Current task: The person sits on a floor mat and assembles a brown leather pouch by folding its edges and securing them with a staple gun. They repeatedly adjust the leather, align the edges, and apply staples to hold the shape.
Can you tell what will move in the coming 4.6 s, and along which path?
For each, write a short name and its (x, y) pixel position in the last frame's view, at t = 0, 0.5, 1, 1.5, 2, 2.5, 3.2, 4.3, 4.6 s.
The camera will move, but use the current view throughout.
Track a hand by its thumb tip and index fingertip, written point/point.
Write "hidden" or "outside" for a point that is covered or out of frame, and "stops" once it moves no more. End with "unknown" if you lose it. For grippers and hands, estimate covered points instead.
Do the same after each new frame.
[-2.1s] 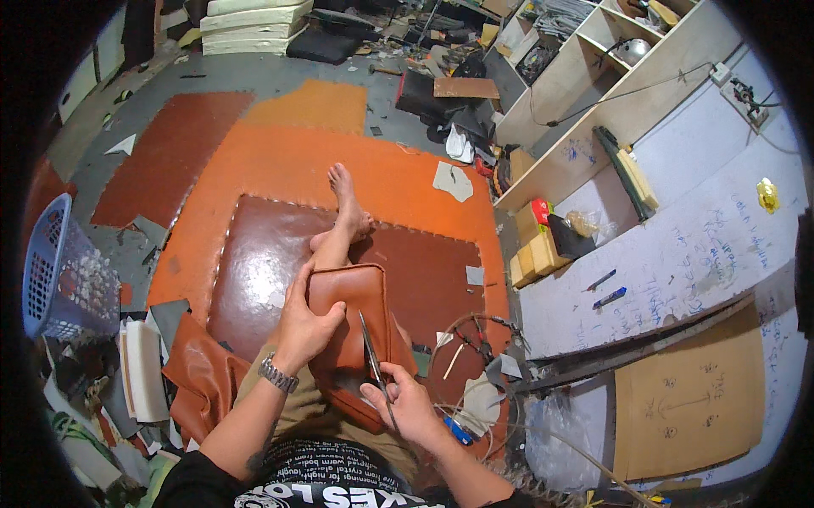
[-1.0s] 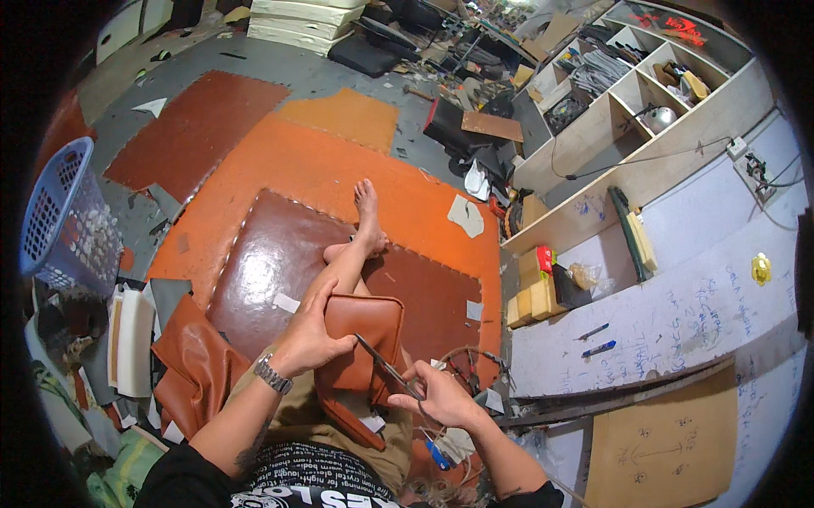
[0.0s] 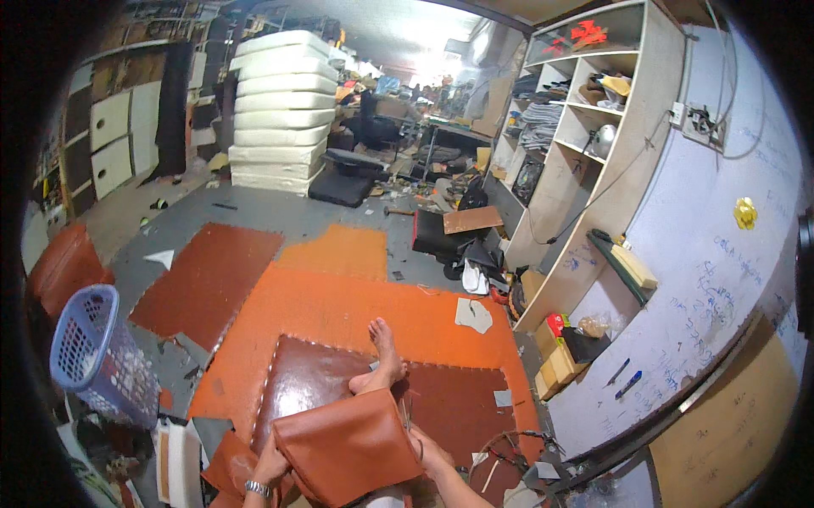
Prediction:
brown leather-covered piece: (346, 447) (400, 456) (394, 457) (394, 454) (400, 446) (411, 439) (405, 451) (414, 456) (413, 462)
metal scissors: (410, 429) (487, 420) (461, 440) (453, 441) (457, 438) (450, 502) (404, 500) (399, 493) (401, 489)
left hand: (304, 449)/(294, 427) (353, 457)/(347, 441) (364, 495)/(366, 488) (394, 503)/(395, 496) outside/(383, 497) (378, 471)/(390, 456) (374, 484)/(378, 478) (388, 476)/(391, 452) (420, 438)/(410, 413)
right hand: (409, 429)/(407, 426) (467, 433)/(484, 415) (444, 452)/(464, 431) (435, 458)/(456, 433) (440, 445)/(461, 426) outside outside (377, 507)/(382, 507) (379, 502)/(381, 507)

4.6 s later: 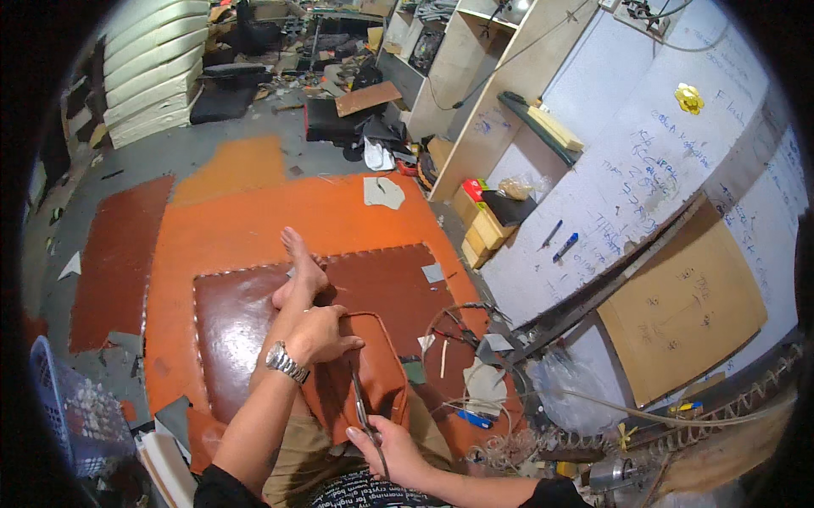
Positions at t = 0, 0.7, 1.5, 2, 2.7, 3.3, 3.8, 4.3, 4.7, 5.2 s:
brown leather-covered piece: (360, 372) (360, 374) (354, 372) (352, 374) (342, 376) (380, 400) (324, 405) (318, 390) (305, 399) (303, 408)
metal scissors: (360, 404) (350, 402) (348, 390) (423, 358) (460, 344) stops
left hand: (358, 343)/(339, 317) (342, 351)/(340, 317) (340, 351)/(341, 313) (338, 349)/(333, 313) (294, 346)/(286, 350) (439, 413)/(384, 321) (358, 392)/(329, 323) (462, 468)/(453, 420) (386, 427)/(356, 405) (402, 419)/(375, 428)
right hand: (343, 431)/(348, 433) (330, 416)/(334, 427) (328, 399)/(329, 417) (393, 386)/(404, 380) (372, 328)/(352, 328) (401, 364)/(369, 366) (375, 316)/(354, 312) (386, 323)/(371, 322) (388, 341)/(371, 338) (380, 351)/(361, 349)

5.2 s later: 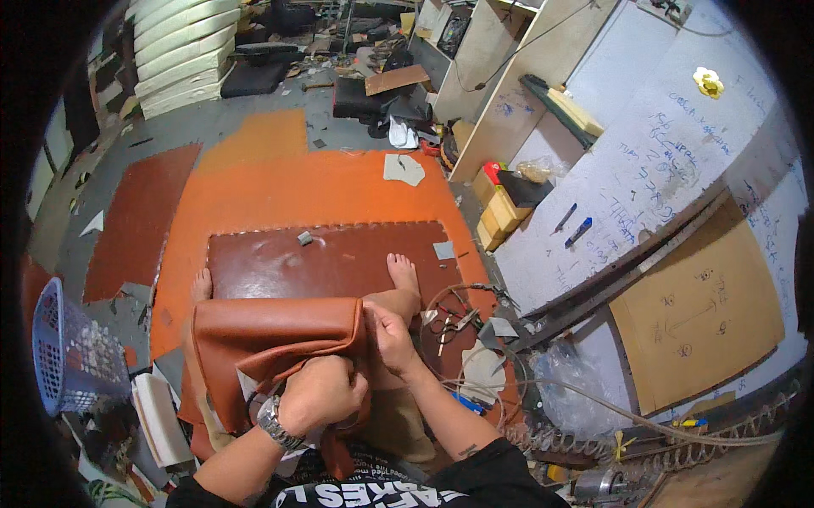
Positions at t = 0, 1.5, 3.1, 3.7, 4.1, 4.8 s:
brown leather-covered piece: (277, 353) (284, 347) (297, 351) (290, 349) (285, 346) (284, 344)
yellow pneumatic staple gun: hidden hidden (420, 375) (414, 370) (407, 364) (406, 361)
left hand: (369, 377)/(344, 384) (360, 376)/(342, 385) (366, 398)/(365, 378) (362, 427)/(353, 397) (348, 418)/(350, 387) (354, 399)/(350, 394)
right hand: (365, 309)/(347, 306) (392, 414)/(396, 407) (438, 400)/(428, 379) (418, 402)/(414, 380) (403, 396)/(407, 375) (397, 395)/(396, 370)

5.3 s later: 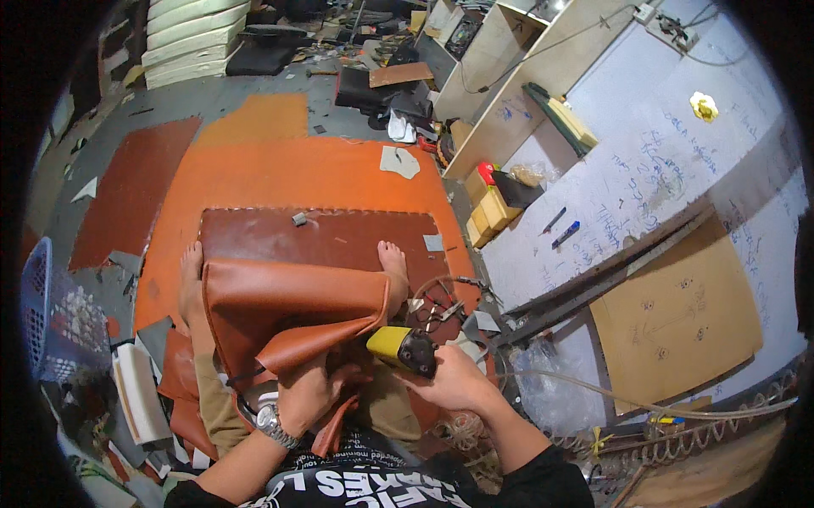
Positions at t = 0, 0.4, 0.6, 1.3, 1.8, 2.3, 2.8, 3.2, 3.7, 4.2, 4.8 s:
brown leather-covered piece: (290, 317) (295, 311) (292, 313) (311, 301) (291, 310) (298, 320) (292, 320) (291, 318) (296, 312) (293, 312) (301, 311)
yellow pneumatic staple gun: (403, 349) (409, 376) (400, 370) hidden hidden hidden hidden hidden (423, 351) (408, 336) hidden
left hand: (349, 371)/(339, 349) (348, 365)/(340, 343) (346, 367)/(339, 347) (324, 351)/(319, 321) (351, 293)/(320, 271) (327, 303)/(315, 303) (333, 310)/(323, 303) (345, 306)/(334, 300) (349, 301)/(342, 294) (347, 297)/(339, 288) (246, 288)/(249, 266)
right hand: (399, 381)/(400, 364) (412, 408)/(413, 387) (408, 403)/(410, 382) (399, 391)/(399, 377) (355, 295)/(359, 270) (394, 405)/(400, 391) (361, 389)/(367, 379) (402, 396)/(403, 391) (435, 364)/(422, 328) (431, 351)/(421, 318) (415, 382)/(416, 375)

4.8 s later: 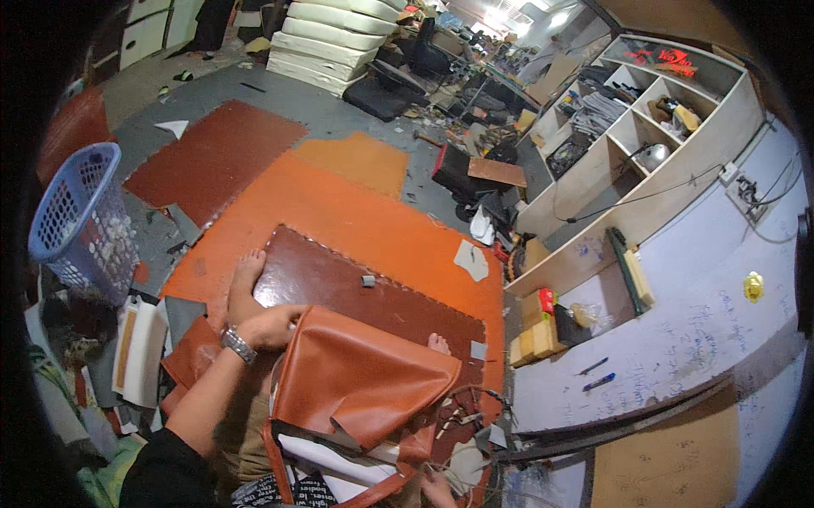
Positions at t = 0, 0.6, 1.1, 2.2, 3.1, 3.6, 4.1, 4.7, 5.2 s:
brown leather-covered piece: (356, 381) (335, 397) (311, 422) (325, 404) (321, 377) (318, 383) (324, 381) (321, 382) (315, 364)
yellow pneumatic staple gun: hidden hidden hidden hidden hidden hidden hidden (474, 435) (305, 404)
left hand: (312, 337)/(321, 317) (292, 356)/(303, 299) (254, 333)/(269, 330) (235, 370)/(252, 340) (265, 368)/(256, 323) (266, 374)/(248, 319) (267, 373)/(249, 316) (270, 378)/(249, 320) (263, 385)/(243, 321)
right hand: (418, 469)/(420, 463) (371, 437)/(383, 400) (420, 489)/(416, 473) (239, 426)/(238, 425) (271, 390)/(273, 385) (428, 432)/(426, 434) (388, 447)/(388, 446) (440, 467)/(447, 446) (295, 442)/(294, 417)

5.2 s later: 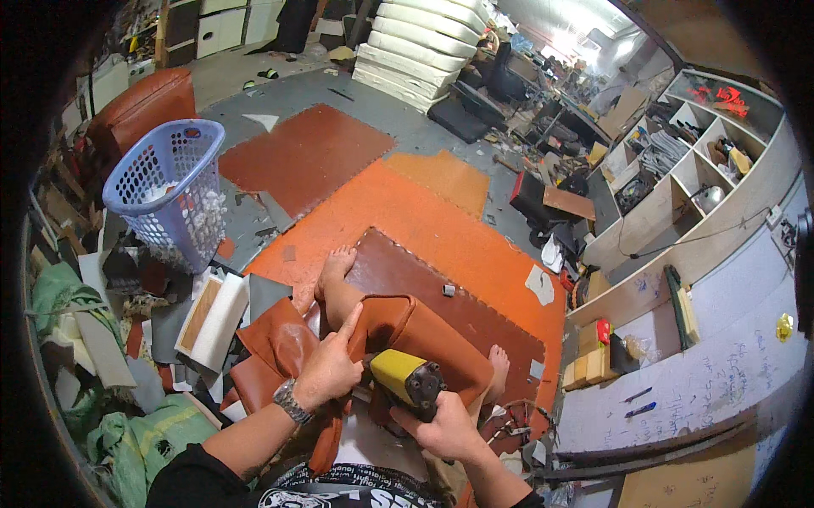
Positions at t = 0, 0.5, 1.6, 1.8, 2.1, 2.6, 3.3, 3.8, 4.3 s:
yellow pneumatic staple gun: (407, 380) (419, 390) (410, 389) (410, 391) (407, 392) (412, 388) (413, 388) (392, 393) (399, 386)
left hand: (360, 363)/(352, 303) (340, 390)/(359, 344) (330, 383)/(367, 362) (328, 386)/(351, 361) (328, 389)/(342, 374) (349, 374)/(351, 367) (362, 358)/(348, 319) (367, 361)/(351, 319) (362, 370)/(356, 321)
right hand: (392, 412)/(392, 392) (399, 420)/(402, 401) (395, 418)/(396, 399) (395, 417)/(396, 399) (392, 421)/(395, 405) (396, 416)/(399, 398) (397, 415)/(398, 395) (385, 428)/(383, 403) (391, 419)/(393, 401)

